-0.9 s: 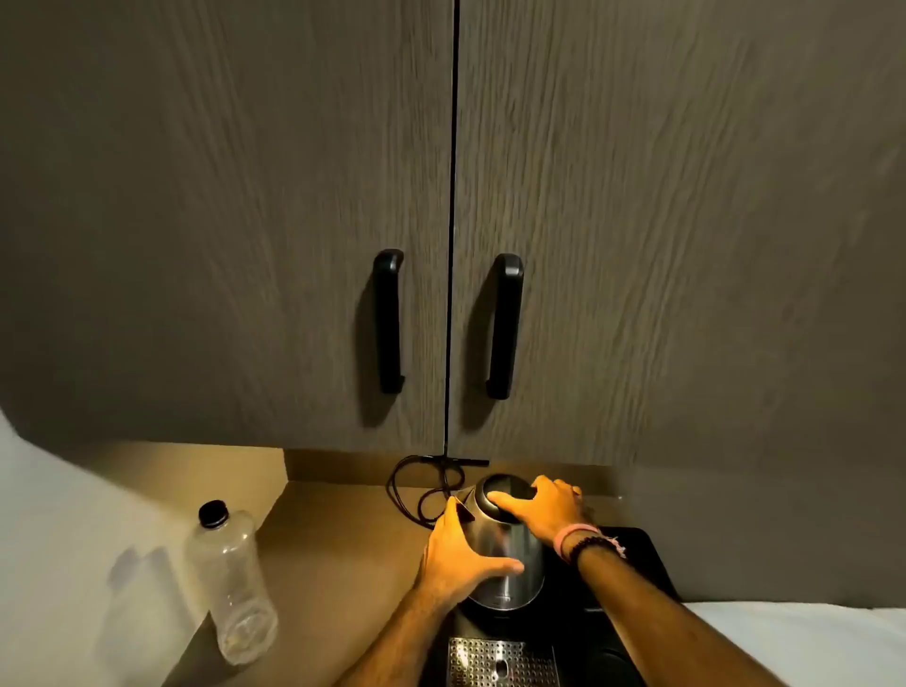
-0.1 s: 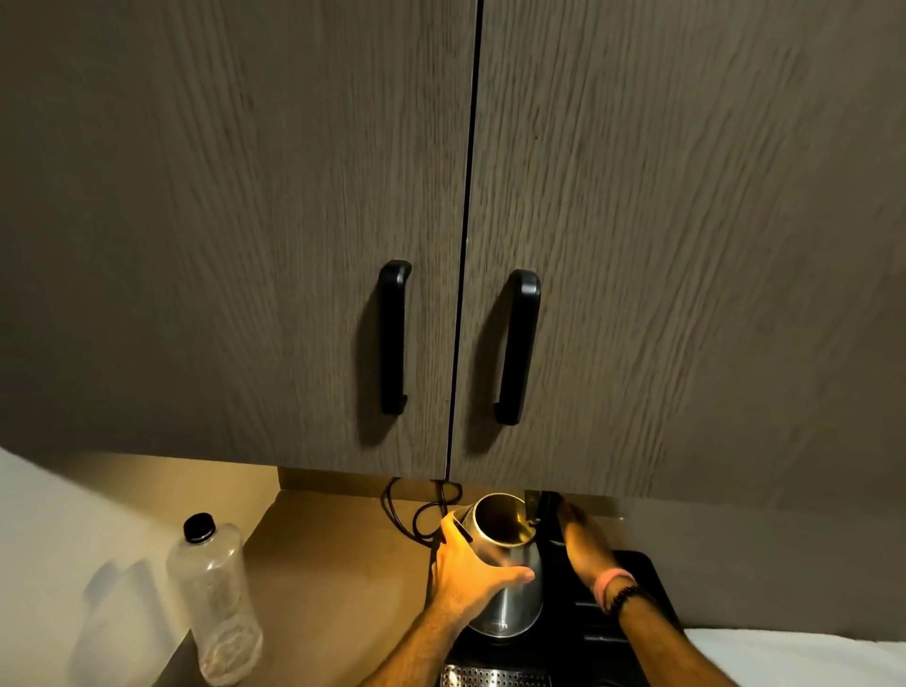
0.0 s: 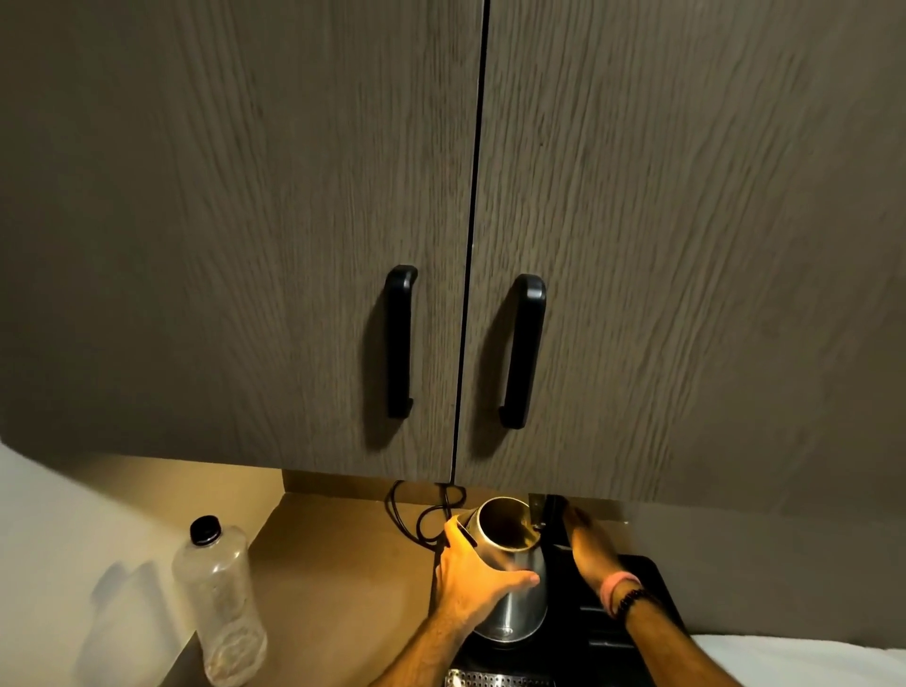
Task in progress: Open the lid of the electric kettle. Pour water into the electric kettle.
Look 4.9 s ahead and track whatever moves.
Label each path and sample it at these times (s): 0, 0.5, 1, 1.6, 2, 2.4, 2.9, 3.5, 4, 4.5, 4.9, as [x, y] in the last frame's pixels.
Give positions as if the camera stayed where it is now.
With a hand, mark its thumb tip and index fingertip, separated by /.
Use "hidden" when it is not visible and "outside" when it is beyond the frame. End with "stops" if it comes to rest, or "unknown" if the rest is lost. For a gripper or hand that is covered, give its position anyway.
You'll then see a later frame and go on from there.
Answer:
stainless steel electric kettle: [508, 574] [444, 557] [351, 591] [347, 605] stops
clear plastic bottle: [221, 603] [221, 603] [221, 603] [221, 603] [221, 603] [221, 603] [221, 603] [223, 598] [235, 572] [238, 601] [215, 597]
black bottle cap: [205, 530] [205, 530] [205, 530] [205, 530] [202, 529] [200, 530] [258, 625] outside stops
left hand: [540, 581]/[463, 516] [470, 566]/[400, 505] [376, 596]/[296, 546] [324, 582]/[293, 563] [215, 520]/[196, 500] [234, 522]/[193, 521] [274, 628]/[256, 608] [274, 659]/[207, 657] [270, 582]/[215, 541] [261, 650]/[255, 562] [241, 638]/[245, 559]
right hand: [562, 505]/[548, 517] [489, 478]/[472, 507] [387, 508]/[382, 533] [386, 542]/[383, 521] [384, 529]/[385, 514] [380, 517]/[384, 517] [381, 518]/[382, 519] [383, 532]/[383, 519] [383, 527]/[407, 495] stops

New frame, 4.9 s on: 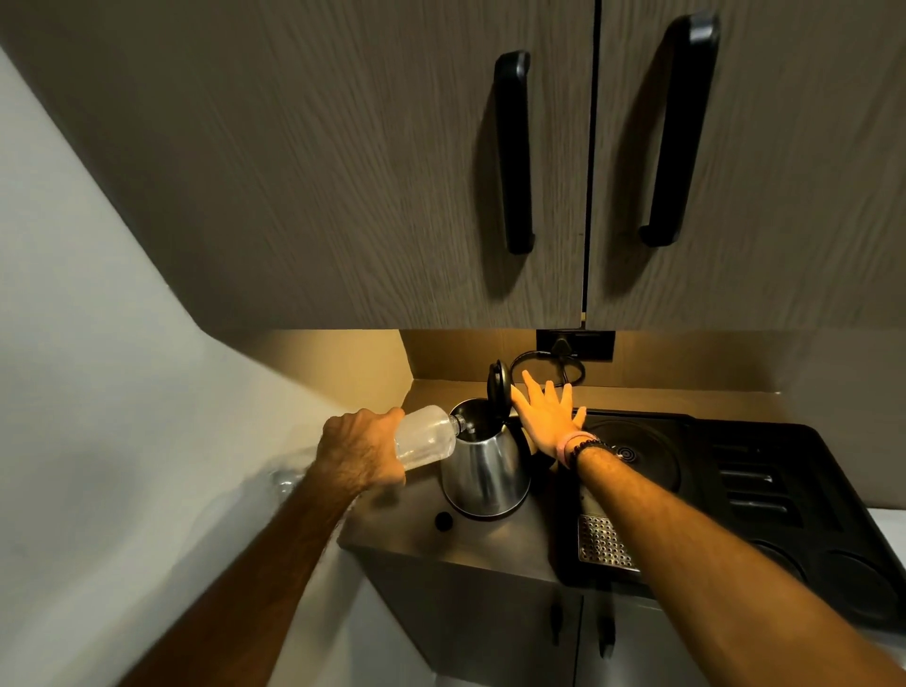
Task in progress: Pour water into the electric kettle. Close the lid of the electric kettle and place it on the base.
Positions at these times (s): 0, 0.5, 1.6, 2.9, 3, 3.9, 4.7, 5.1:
black bottle cap: [443, 521] [443, 521] [443, 521] [358, 395] stops
left hand: [403, 478]/[393, 421] [408, 478]/[396, 419] [414, 453]/[351, 436] [370, 396]/[356, 385] [360, 391]/[347, 382] [371, 401]/[338, 383] [490, 445]/[454, 404] [513, 467]/[434, 435]
right hand: [506, 392]/[526, 374] [507, 393]/[526, 374] [503, 391]/[522, 374] [504, 388]/[521, 375] [503, 388]/[520, 375] [503, 387]/[520, 380] [510, 432]/[516, 406] [521, 432]/[522, 415]

